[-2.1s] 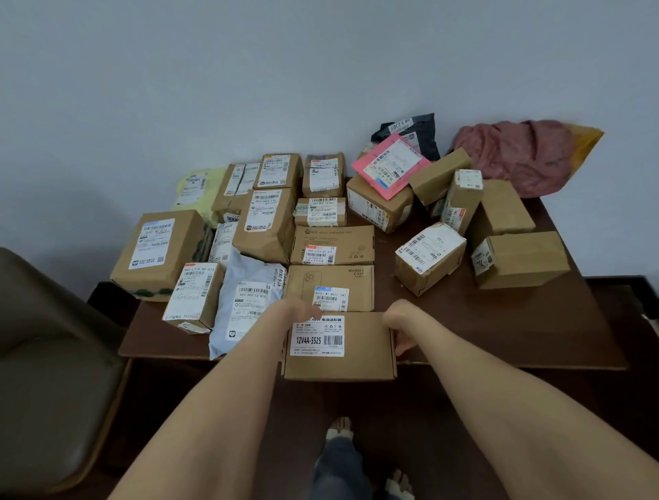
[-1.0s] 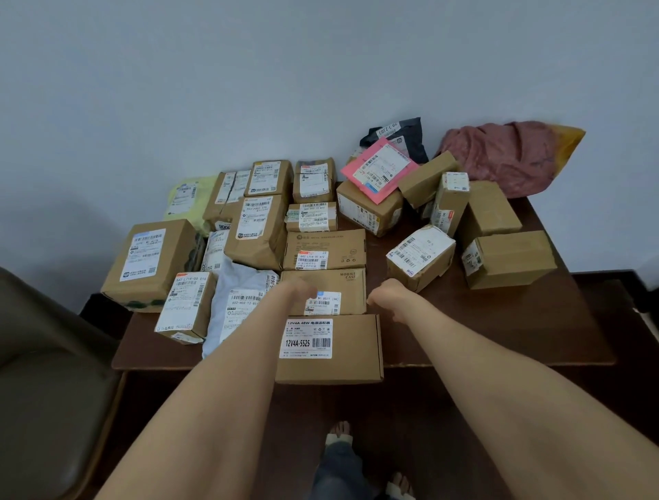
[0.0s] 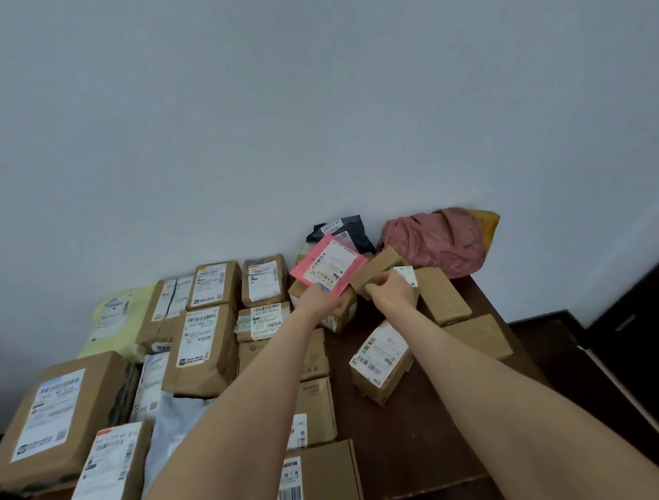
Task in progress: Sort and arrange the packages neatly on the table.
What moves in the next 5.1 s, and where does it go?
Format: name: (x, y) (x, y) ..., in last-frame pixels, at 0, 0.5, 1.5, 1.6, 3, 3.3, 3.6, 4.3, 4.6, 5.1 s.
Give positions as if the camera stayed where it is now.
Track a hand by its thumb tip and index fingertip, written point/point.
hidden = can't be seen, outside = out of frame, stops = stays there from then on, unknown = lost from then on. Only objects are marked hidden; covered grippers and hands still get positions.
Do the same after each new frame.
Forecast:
plain brown taped box: (374, 268) (381, 265) (405, 268) (420, 280) (465, 320) (466, 323) (470, 320) (468, 319) (461, 321) (461, 321)
narrow box with barcode label and red print: (406, 282) (399, 296) (456, 272) (458, 278) (502, 315) (500, 317) (506, 313) (509, 312) stops
left hand: (340, 302)/(327, 291) (376, 289)/(359, 257) (398, 268)/(390, 278) (409, 276)/(405, 289) (465, 319)/(439, 324) (471, 329)/(443, 327) (470, 329)/(444, 324) (463, 319)/(438, 314) (411, 294)/(397, 288) (314, 268)/(284, 271)
right hand: (370, 285)/(378, 278) (386, 279)/(411, 275) (479, 274)/(491, 282) (484, 285)/(489, 295) (491, 318)/(519, 322) (492, 335)/(525, 328) (491, 334)/(530, 325) (489, 317)/(528, 303) (447, 283)/(453, 269) (336, 280)/(359, 282)

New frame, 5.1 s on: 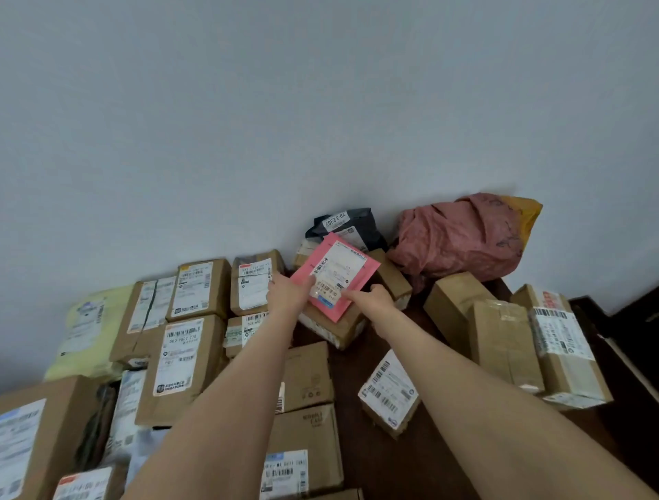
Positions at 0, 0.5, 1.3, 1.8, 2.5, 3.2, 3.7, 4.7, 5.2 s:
pink mailer envelope: (336, 274) (353, 288) (320, 370) (365, 410) (380, 429) stops
cardboard box with yellow-cornered label: (335, 321) (335, 321) (335, 321) (335, 321) (372, 324) (385, 308) (420, 253) (342, 325) (293, 345)
small box with large white label: (392, 391) (392, 391) (392, 391) (429, 399) (441, 394) stops
left hand: (314, 275)/(278, 276) (336, 293)/(328, 302) (285, 355)/(291, 360) (343, 383)/(341, 386) (348, 301)/(326, 307) (363, 288)/(321, 263) (377, 253)/(378, 258) (327, 300)/(324, 313) (263, 286)/(254, 292)
right hand: (342, 291)/(368, 289) (365, 291)/(375, 296) (376, 344)/(377, 336) (410, 370)/(415, 353) (389, 295)/(410, 293) (401, 248)/(410, 249) (423, 262)/(418, 265) (339, 297)/(369, 299) (321, 281)/(344, 277)

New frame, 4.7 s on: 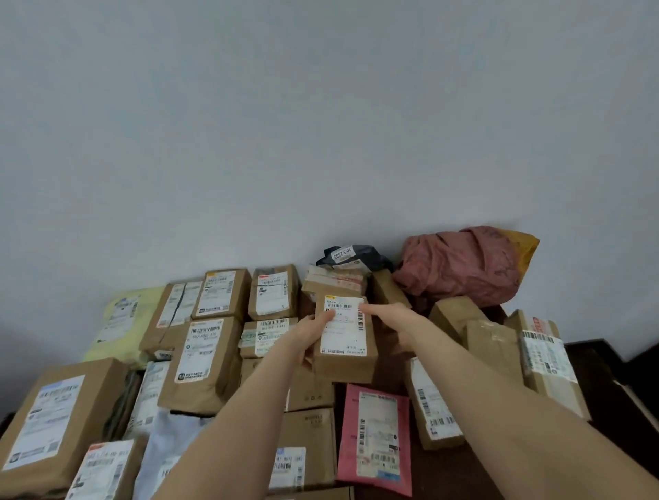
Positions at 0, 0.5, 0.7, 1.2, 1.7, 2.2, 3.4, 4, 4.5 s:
cardboard box with yellow-cornered label: (345, 335) (300, 352) (300, 352) (300, 352) (300, 352) (300, 352) (300, 352) (292, 341) (322, 267)
small box with red-printed tape: (334, 281) (334, 281) (333, 289) (340, 292) (334, 278) (347, 352) (335, 389) stops
dark grey plastic mailer: (353, 259) (353, 259) (346, 258) (339, 256) (338, 240) (386, 278) (375, 400) stops
left hand: (333, 309)/(329, 322) (278, 295)/(269, 300) (304, 276)/(286, 272) (315, 265)/(309, 276) (315, 238)/(295, 256) (353, 313)/(336, 311) (304, 318)/(304, 314) (268, 316)/(266, 326) (291, 255)/(303, 264)
right hand: (343, 306)/(371, 313) (329, 293)/(350, 293) (356, 264)/(381, 248) (356, 257)/(357, 254) (360, 247)/(359, 245) (429, 274)/(408, 262) (373, 328)/(364, 327) (313, 313)/(318, 312) (335, 264)/(332, 245)

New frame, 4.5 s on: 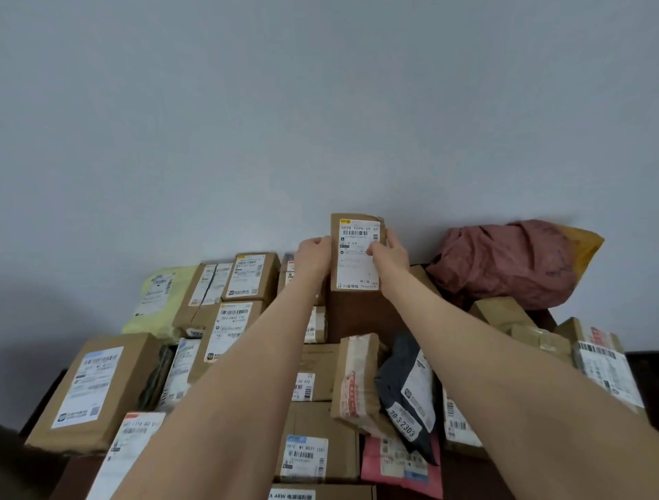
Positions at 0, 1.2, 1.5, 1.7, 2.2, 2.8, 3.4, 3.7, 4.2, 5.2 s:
cardboard box with yellow-cornered label: (357, 254) (344, 277) stops
small box with red-printed tape: (360, 381) (360, 381) (360, 381) (359, 378) (363, 313) (397, 261) (410, 233) (403, 250) (405, 243) (388, 277)
left hand: (326, 240)/(338, 250) (349, 271)/(345, 270) (360, 317)/(346, 319) (360, 335)/(342, 350) (349, 259)/(358, 284) (355, 225)/(335, 216) (396, 240)/(379, 224) (377, 237)/(373, 221) (400, 244)/(375, 226) (391, 269)/(364, 266)
right hand: (372, 251)/(370, 231) (371, 277)/(375, 276) (374, 315)/(379, 312) (369, 338)/(374, 340) (376, 283)/(379, 291) (419, 246)/(422, 252) (433, 253)/(433, 246) (431, 226)/(459, 225) (416, 234)/(426, 238) (413, 298)/(412, 294)

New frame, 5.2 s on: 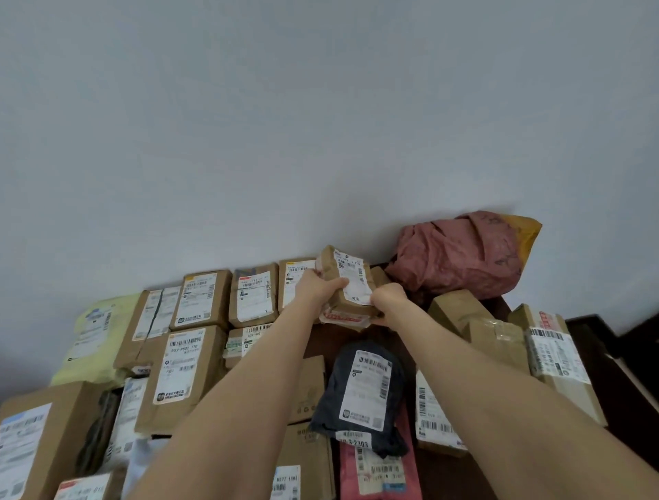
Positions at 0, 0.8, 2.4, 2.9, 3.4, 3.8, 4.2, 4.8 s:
dark grey plastic mailer: (362, 396) (362, 396) (362, 396) (357, 393) (352, 307) (366, 279) (383, 274) (362, 297)
left hand: (348, 278)/(321, 277) (328, 292)/(333, 291) (346, 342)/(333, 337) (353, 367)/(332, 361) (323, 286)/(313, 269) (333, 256)/(325, 239) (372, 298)/(354, 289) (351, 320)/(342, 312)
right hand: (374, 305)/(373, 300) (372, 291)/(388, 289) (367, 314)/(375, 312) (362, 354)/(364, 346) (361, 292)/(381, 295) (386, 287)/(387, 270) (408, 273)/(399, 257) (383, 307)/(383, 298)

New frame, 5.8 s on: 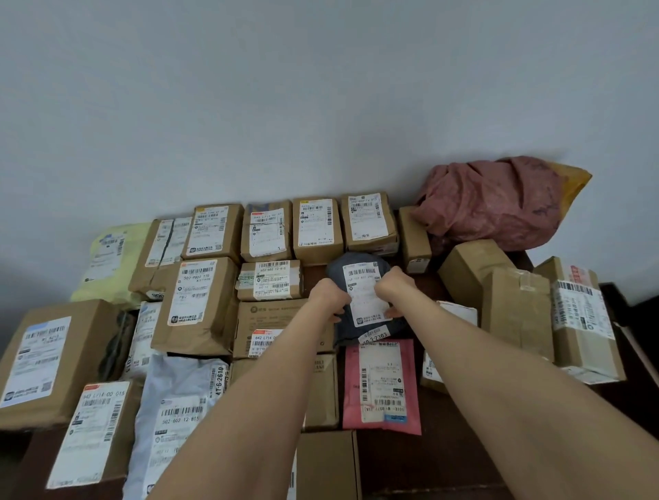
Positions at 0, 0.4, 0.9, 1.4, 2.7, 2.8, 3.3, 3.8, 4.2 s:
pink mailer envelope: (381, 386) (381, 386) (381, 386) (383, 391) (384, 372) (381, 369) (390, 325) (425, 258) (420, 272)
left hand: (346, 301)/(342, 302) (347, 299)/(346, 297) (347, 337)/(352, 340) (366, 402)/(366, 403) (358, 362)/(356, 349) (350, 355)/(349, 342) (396, 299)/(343, 262) (375, 257)/(362, 276) (398, 272)/(382, 259)
right hand: (386, 295)/(399, 273) (378, 287)/(387, 283) (375, 320)/(374, 308) (406, 419)/(409, 404) (399, 349)/(405, 346) (392, 343)/(399, 339) (430, 283)/(409, 286) (445, 300)/(441, 283) (471, 298)/(449, 283)

